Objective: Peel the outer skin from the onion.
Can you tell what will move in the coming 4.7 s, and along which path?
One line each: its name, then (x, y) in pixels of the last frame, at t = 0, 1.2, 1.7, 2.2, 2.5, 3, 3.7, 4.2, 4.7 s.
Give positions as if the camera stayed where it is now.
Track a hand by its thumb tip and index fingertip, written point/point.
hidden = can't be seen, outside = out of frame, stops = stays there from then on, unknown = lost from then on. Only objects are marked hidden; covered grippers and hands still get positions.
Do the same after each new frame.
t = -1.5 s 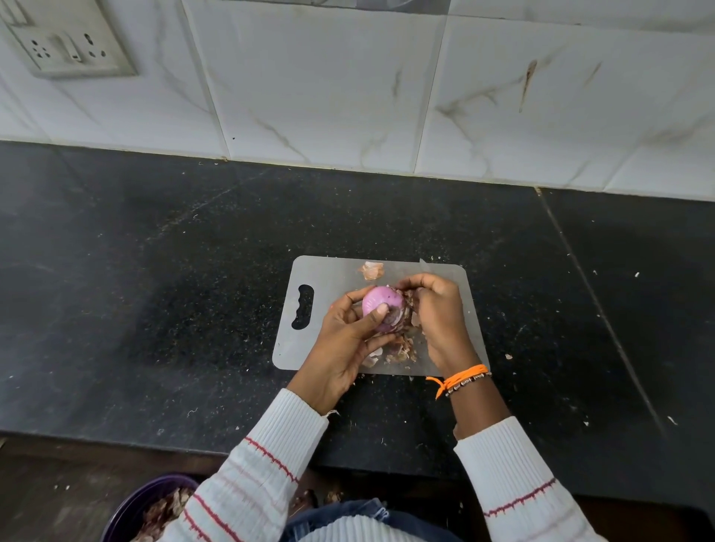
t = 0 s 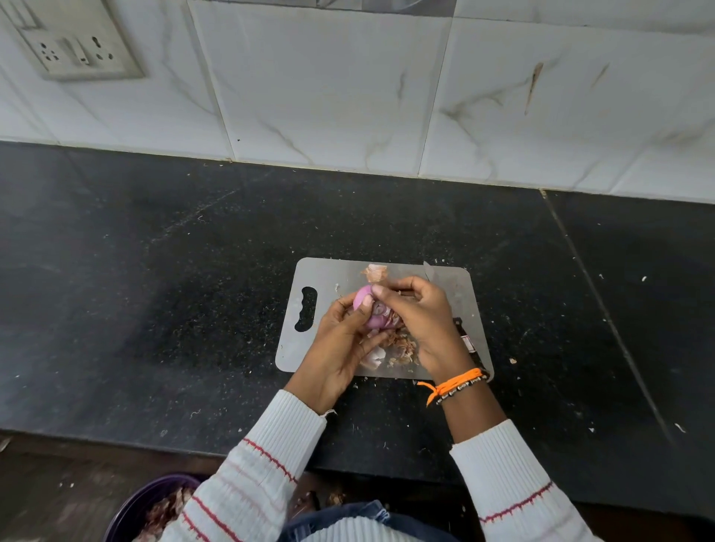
large pink onion: (377, 307) (390, 305) (389, 301) (396, 305) (397, 300) (393, 303) (382, 306) (383, 309) (391, 306)
left hand: (372, 299)/(377, 296) (396, 308)/(395, 290) (379, 287)/(390, 287) (385, 291)/(395, 290) (382, 287)/(398, 283) (376, 287)/(391, 278) (362, 284)/(388, 291) (366, 273)/(403, 297) (375, 293)/(402, 302)
right hand: (373, 285)/(380, 285) (407, 281)/(411, 288) (421, 286)/(409, 276) (406, 286)/(408, 283) (413, 288)/(421, 286) (400, 287)/(393, 279) (416, 268)/(421, 295) (389, 296)/(385, 282) (393, 292)/(399, 280)

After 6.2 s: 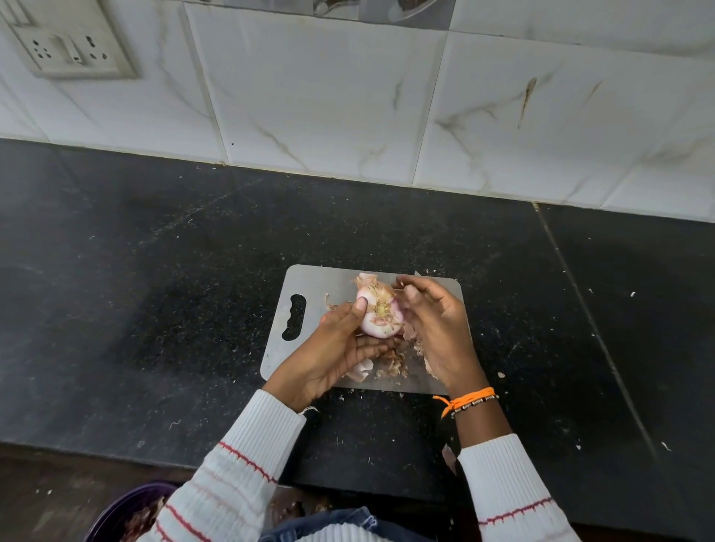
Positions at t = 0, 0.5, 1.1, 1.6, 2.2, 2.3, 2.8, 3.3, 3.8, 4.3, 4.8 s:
left hand: (369, 298)/(387, 309) (381, 309)/(389, 316) (371, 301)/(375, 305) (373, 306)/(374, 311) (380, 310)/(385, 314) (378, 309)/(386, 311) (367, 310)/(368, 308) (364, 316)/(368, 302) (370, 308)/(379, 305) (376, 309)/(393, 310) (381, 317)/(392, 315)
right hand: (399, 292)/(396, 281) (397, 286)/(400, 290) (386, 302)/(390, 298) (398, 304)/(395, 296) (416, 292)/(419, 304) (426, 287)/(421, 310) (396, 314)/(392, 301) (397, 306)/(395, 293) (409, 316)/(394, 307) (383, 311)/(387, 299) (381, 315)/(388, 303)

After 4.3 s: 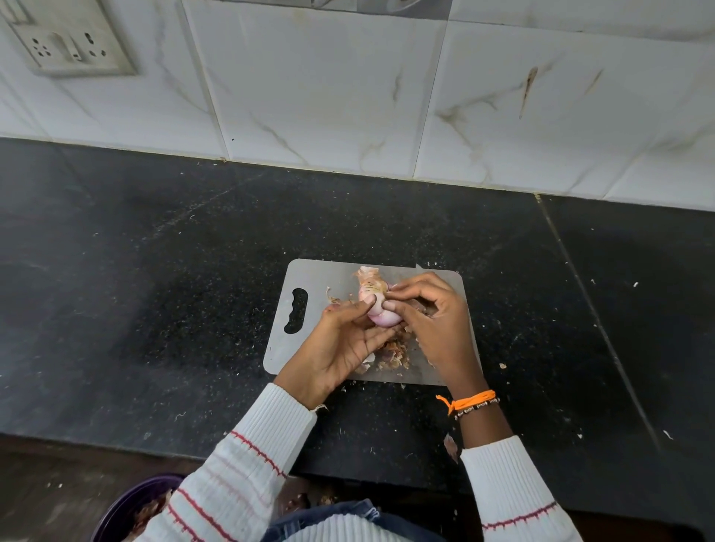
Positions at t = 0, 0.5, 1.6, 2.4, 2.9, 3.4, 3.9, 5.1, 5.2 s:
left hand: (377, 302)/(394, 302) (382, 309)/(393, 307) (375, 300)/(386, 308) (368, 294)/(384, 298) (372, 300)/(364, 302) (384, 315)/(372, 288) (397, 324)/(370, 281) (394, 340)/(375, 289) (397, 340)/(377, 288)
right hand: (384, 303)/(387, 292) (382, 308)/(389, 295) (389, 311)/(386, 301) (394, 297)/(390, 295) (376, 311)/(389, 315) (420, 284)/(415, 307) (406, 289)/(408, 309) (396, 317)/(396, 304) (398, 314)/(398, 307)

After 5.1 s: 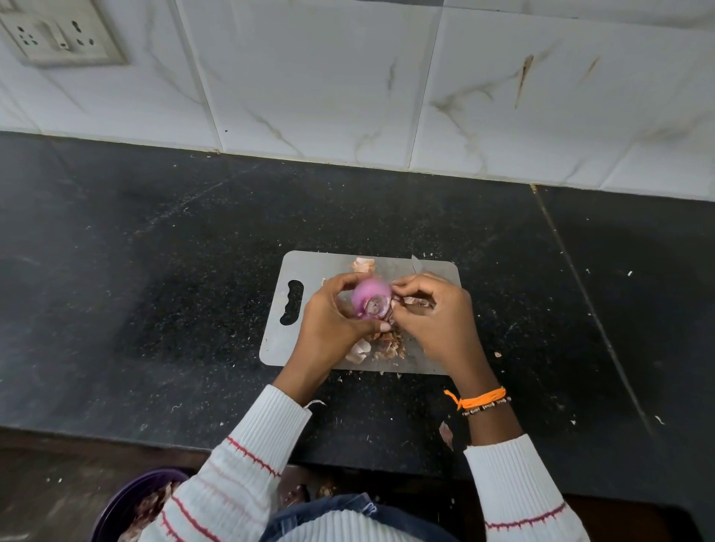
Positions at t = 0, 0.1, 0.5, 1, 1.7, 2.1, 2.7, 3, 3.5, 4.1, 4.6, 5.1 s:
left hand: (390, 329)/(370, 279) (392, 329)/(372, 278) (399, 335)/(378, 286) (380, 311)/(384, 286) (385, 320)/(387, 287) (389, 320)/(388, 283) (376, 302)/(387, 286) (382, 308)/(377, 281) (389, 314)/(380, 283) stops
right hand: (392, 306)/(391, 294) (393, 303)/(393, 297) (409, 287)/(403, 288) (410, 288)/(409, 271) (407, 291)/(400, 284) (401, 300)/(401, 287) (430, 281)/(421, 308) (408, 291)/(405, 280) (397, 297)/(396, 297) (392, 294)/(399, 296) (407, 296)/(402, 296) (391, 301)/(394, 301)

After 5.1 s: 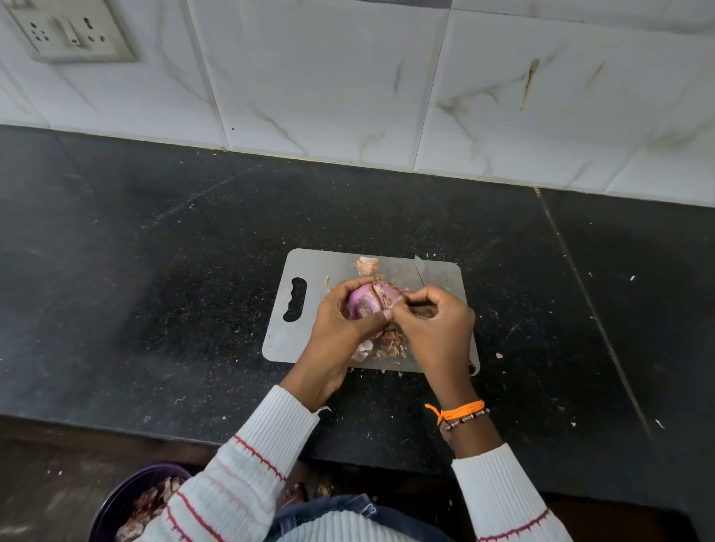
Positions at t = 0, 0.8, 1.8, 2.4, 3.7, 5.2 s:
large pink onion: (373, 302) (373, 299) (373, 291) (378, 294) (385, 298) (383, 324)
left hand: (392, 313)/(380, 282) (392, 310)/(379, 281) (392, 298)/(379, 276) (386, 307)/(385, 267) (359, 274)/(404, 295) (374, 281)/(399, 324)
right hand: (394, 299)/(397, 299) (398, 296)/(398, 297) (397, 283)/(399, 283) (405, 289)/(406, 296) (398, 278)/(395, 271) (376, 289)/(381, 293)

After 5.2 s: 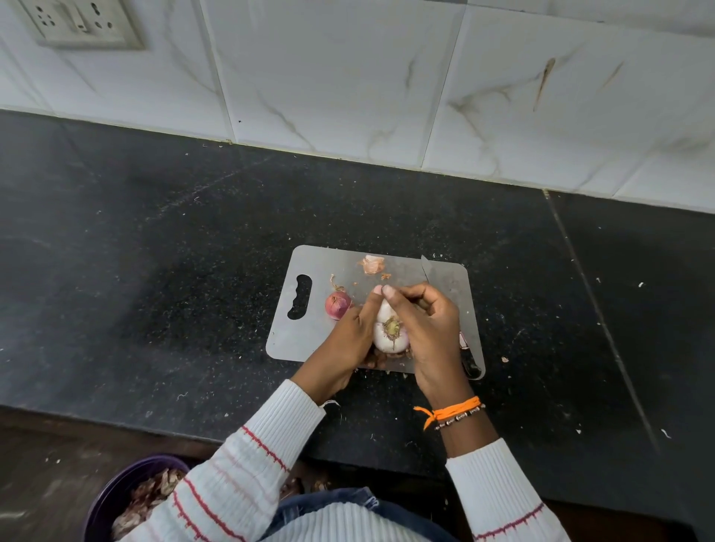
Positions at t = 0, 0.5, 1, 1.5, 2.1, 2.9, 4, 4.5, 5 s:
large pink onion: (391, 325) (393, 318) (389, 314) (391, 318) (391, 318) (393, 312) (403, 315) (388, 310) (397, 314)
left hand: (383, 282)/(408, 327) (381, 276)/(409, 317) (377, 274)/(402, 315) (379, 278)/(403, 318) (379, 279)/(399, 317) (373, 279)/(403, 318) (388, 281)/(417, 322) (372, 276)/(403, 311) (379, 281)/(411, 319)
right hand: (385, 290)/(390, 294) (387, 295)/(391, 285) (386, 306)/(389, 280) (384, 301)/(387, 283) (388, 286)/(387, 281) (392, 295)/(394, 275) (417, 282)/(406, 295) (404, 301)/(398, 281) (404, 299)/(402, 282)

